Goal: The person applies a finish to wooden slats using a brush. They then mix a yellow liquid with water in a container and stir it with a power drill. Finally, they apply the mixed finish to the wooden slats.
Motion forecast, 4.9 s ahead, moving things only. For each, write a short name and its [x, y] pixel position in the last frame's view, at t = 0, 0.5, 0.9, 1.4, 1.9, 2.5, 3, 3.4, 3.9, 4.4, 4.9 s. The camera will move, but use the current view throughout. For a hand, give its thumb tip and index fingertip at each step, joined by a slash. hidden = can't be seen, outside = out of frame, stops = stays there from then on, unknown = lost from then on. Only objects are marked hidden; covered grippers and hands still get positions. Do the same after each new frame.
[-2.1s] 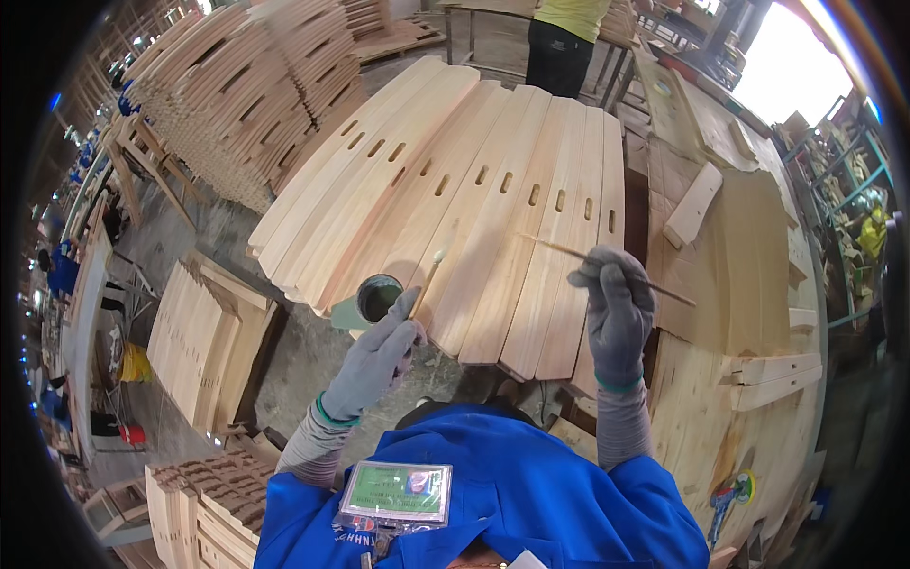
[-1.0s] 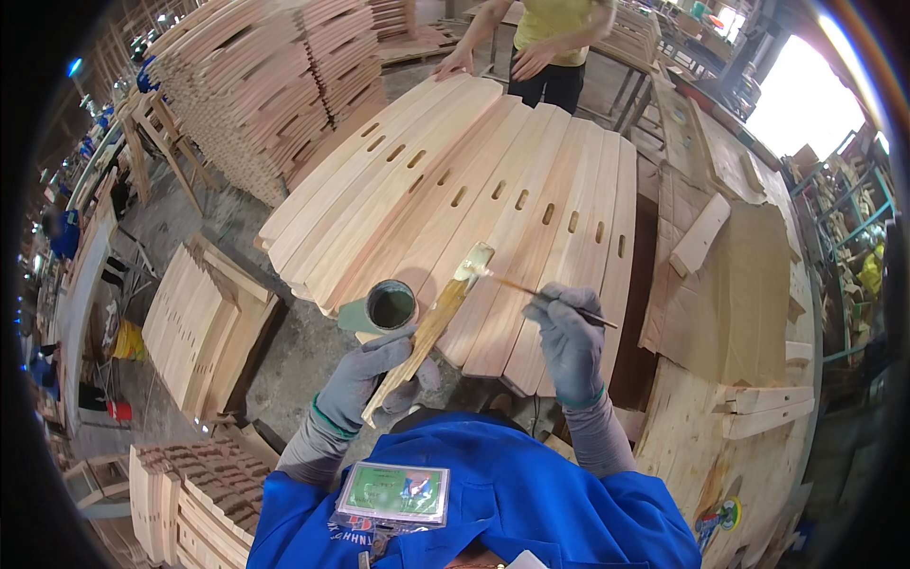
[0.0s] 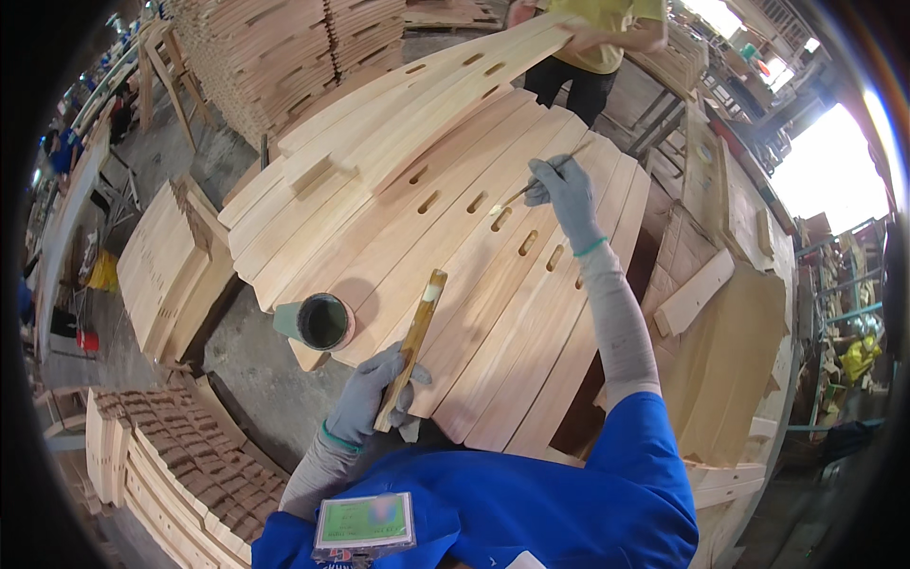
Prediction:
thin wooden brush: [542, 176] [496, 166] [493, 173] [496, 169] [524, 198] [559, 320] [516, 267] [469, 163] [440, 167] [447, 167] [437, 170]
flat wooden stir stick: [412, 347] [407, 351] [410, 344] [405, 343] [408, 334] [442, 338] [394, 311] [285, 288] [277, 294] [279, 298] [277, 304]
left hand: [398, 352]/[421, 367] [394, 364]/[417, 375] [395, 353]/[418, 366] [390, 354]/[415, 368] [388, 340]/[412, 336] [426, 351]/[451, 341] [366, 310]/[397, 311] [268, 297]/[295, 294] [258, 302]/[282, 291] [260, 308]/[283, 296] [260, 314]/[282, 302]
right hand: [535, 162]/[538, 171] [479, 162]/[491, 171] [478, 175]/[487, 178] [483, 168]/[488, 170] [536, 192]/[536, 194] [533, 323]/[553, 322] [504, 272]/[519, 276] [462, 154]/[470, 158] [430, 162]/[441, 168] [434, 175]/[440, 177] [423, 181]/[429, 184]

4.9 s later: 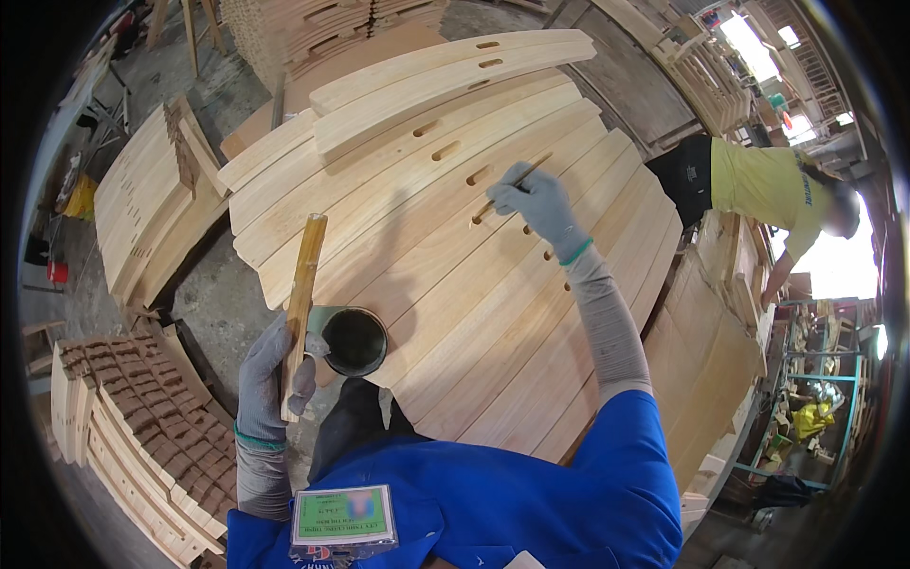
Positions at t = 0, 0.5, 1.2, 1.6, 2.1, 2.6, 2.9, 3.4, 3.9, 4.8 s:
thin wooden brush: [515, 185] [559, 162] [510, 155] [514, 156] [513, 154] [513, 154] [513, 154] [513, 154] [513, 154] hidden
flat wooden stir stick: [300, 313] [301, 312] [291, 313] [306, 312] [418, 388] [525, 310] [503, 304] [489, 285] [512, 482] outside
mixing cup with green handle: [351, 341] [351, 341] [351, 341] [351, 341] [351, 341] [351, 341] [355, 341] [352, 339] [410, 373] outside
left hand: [279, 328]/[304, 308] [280, 329]/[305, 308] [273, 330]/[294, 309] [291, 329]/[312, 316] [393, 386]/[399, 380] [325, 359]/[313, 299] [333, 358]/[332, 303] [329, 339]/[334, 302] [372, 359]/[384, 336] outside
right hand: [494, 191]/[498, 195] [542, 168]/[542, 163] [506, 139]/[509, 151] [513, 149]/[525, 177] [427, 410]/[413, 402] [528, 329]/[537, 310] [502, 319]/[511, 302] [489, 302]/[503, 290] [509, 509]/[507, 489] outside

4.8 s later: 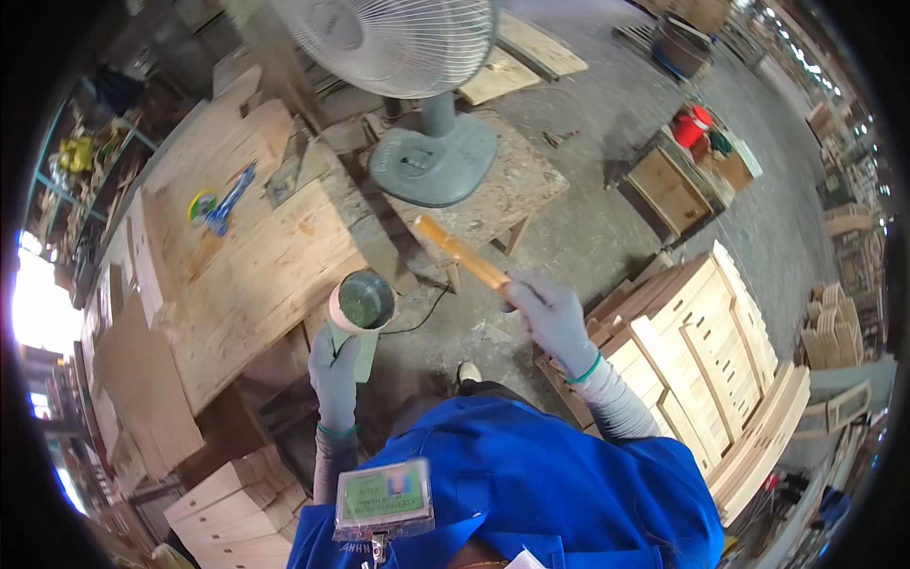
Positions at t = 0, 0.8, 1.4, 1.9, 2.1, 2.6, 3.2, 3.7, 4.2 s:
flat wooden stir stick: [481, 267] [422, 192] [290, 203] [305, 198] [312, 195] [312, 195] hidden hidden hidden
mixing cup with green handle: [361, 306] [306, 220] [303, 322] [335, 231] [422, 169] [610, 119] [682, 78] [688, 64] [656, 67]
left hand: [348, 342]/[342, 328] [314, 272]/[313, 262] [314, 374]/[311, 369] [309, 272]/[312, 266] [390, 195]/[382, 183] [579, 93]/[584, 98] [670, 90]/[670, 80] [677, 73]/[674, 60] [650, 59]/[647, 63]
right hand: [505, 289]/[500, 278] [441, 233]/[433, 228] [300, 224]/[307, 222] [378, 188]/[382, 195] [538, 167]/[539, 174] [670, 268]/[667, 274] [721, 197]/[717, 200] [735, 134]/[735, 137] [701, 108]/[701, 101]

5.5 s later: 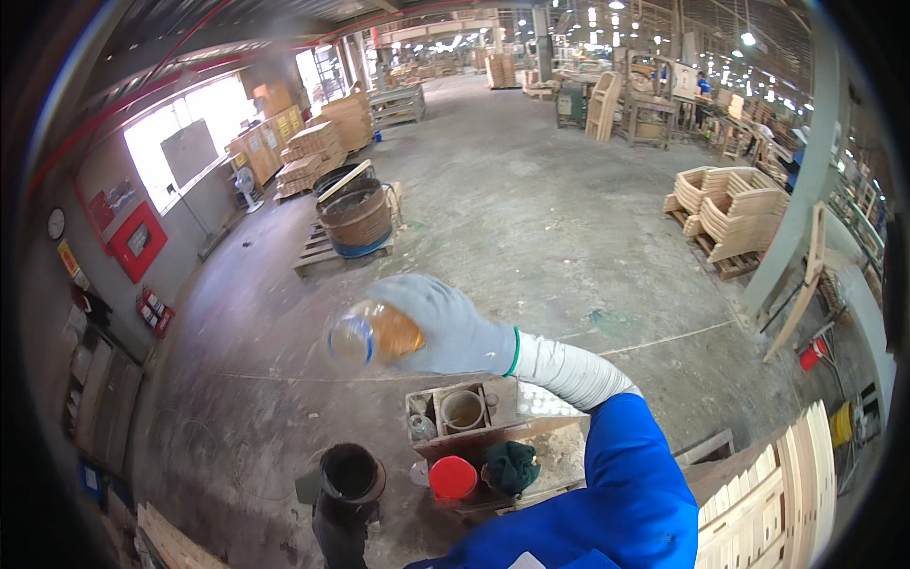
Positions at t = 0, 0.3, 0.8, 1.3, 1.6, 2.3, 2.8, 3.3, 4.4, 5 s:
mixing cup with green handle: [348, 475] [360, 470] [351, 477] [360, 486] [368, 475] hidden hidden [397, 466] [393, 478] [389, 483]
plastic bottle of yellow liquid with blue neck ring: [391, 331] [392, 348] [374, 424] [414, 484] [439, 482] [488, 420] [458, 422] [422, 410] [387, 415] [340, 426]
left hand: [366, 505]/[341, 483] [346, 503]/[338, 476] [342, 510]/[323, 486] [349, 515]/[331, 478] [361, 504]/[345, 467] unknown
right hand: [391, 351]/[369, 291] [383, 374]/[335, 393] [341, 448]/[294, 502] [362, 485]/[325, 536] [385, 479]/[333, 521] [429, 458]/[384, 502] [426, 443]/[377, 489] [424, 401]/[361, 439] [415, 391]/[350, 470] [389, 390]/[316, 492]

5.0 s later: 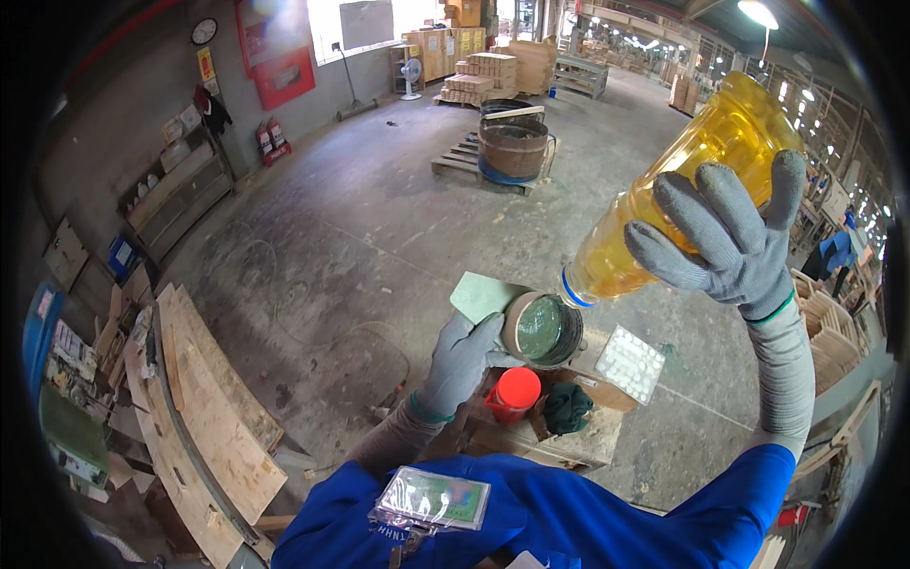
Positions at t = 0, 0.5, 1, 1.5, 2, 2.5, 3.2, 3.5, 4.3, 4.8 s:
mixing cup with green handle: [537, 329] [539, 329] [534, 330] [519, 340] [518, 343] [520, 349] [511, 347] [515, 349] [489, 305] [490, 315]
plastic bottle of yellow liquid with blue neck ring: [680, 196] [696, 200] [684, 196] [648, 217] [638, 221] [642, 225] [647, 232] [656, 236] [592, 297] [583, 333]
left hand: [493, 318]/[504, 296] [494, 319]/[503, 295] [491, 315]/[505, 297] [474, 327]/[484, 322] [473, 330]/[483, 319] [475, 334]/[484, 325] [466, 332]/[477, 321] [467, 333]/[479, 322] [457, 310]/[463, 298] [461, 324]/[464, 310]
right hand: [670, 214]/[632, 230] [673, 223]/[640, 235] [667, 217]/[625, 231] [631, 209]/[603, 236] [633, 215]/[597, 239] unknown

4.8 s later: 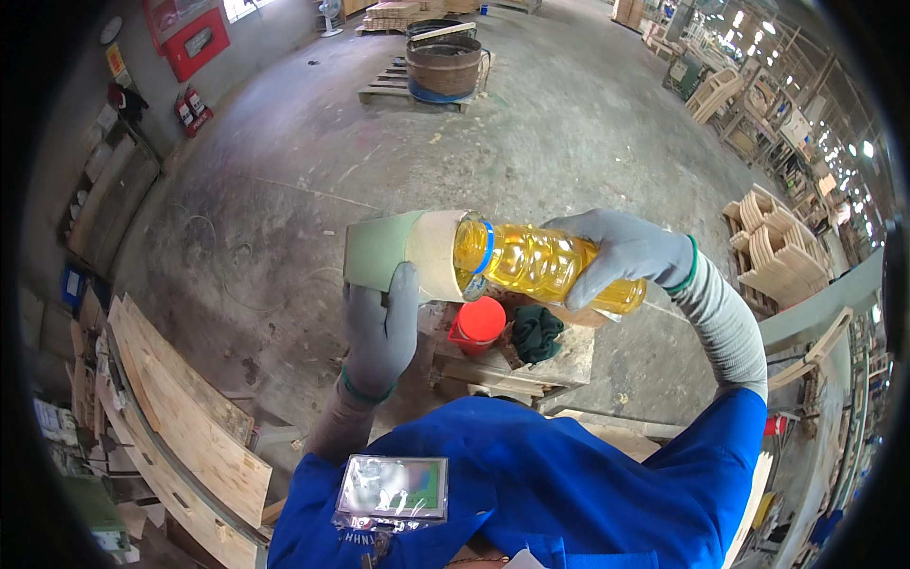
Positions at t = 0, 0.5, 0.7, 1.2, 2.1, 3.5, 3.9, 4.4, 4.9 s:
mixing cup with green handle: [434, 256] [424, 270] [384, 295] [346, 338] [353, 324] [372, 294] [371, 301] stops
plastic bottle of yellow liquid with blue neck ring: [552, 265] [544, 237] [509, 212] [466, 254] [466, 254] hidden hidden hidden hidden
clear plastic water bottle with green neck ring: hidden [467, 258] [467, 258] [467, 258] [510, 159] [450, 167] [439, 178] [433, 182] [433, 183]
left hand: [401, 273]/[401, 254] [383, 286]/[383, 277] [348, 313]/[345, 301] [330, 362]/[319, 346] [324, 348]/[318, 329] [320, 322]/[317, 290] [324, 326]/[323, 306] [326, 332]/[325, 309] [329, 332]/[324, 304]
right hand: [575, 310]/[535, 251] [551, 253]/[522, 221] [501, 224]/[508, 191] [478, 268]/[483, 252] [517, 165]/[518, 140] [490, 142]/[451, 148] [481, 144]/[445, 153] [480, 146]/[441, 151] [480, 142]/[449, 124]

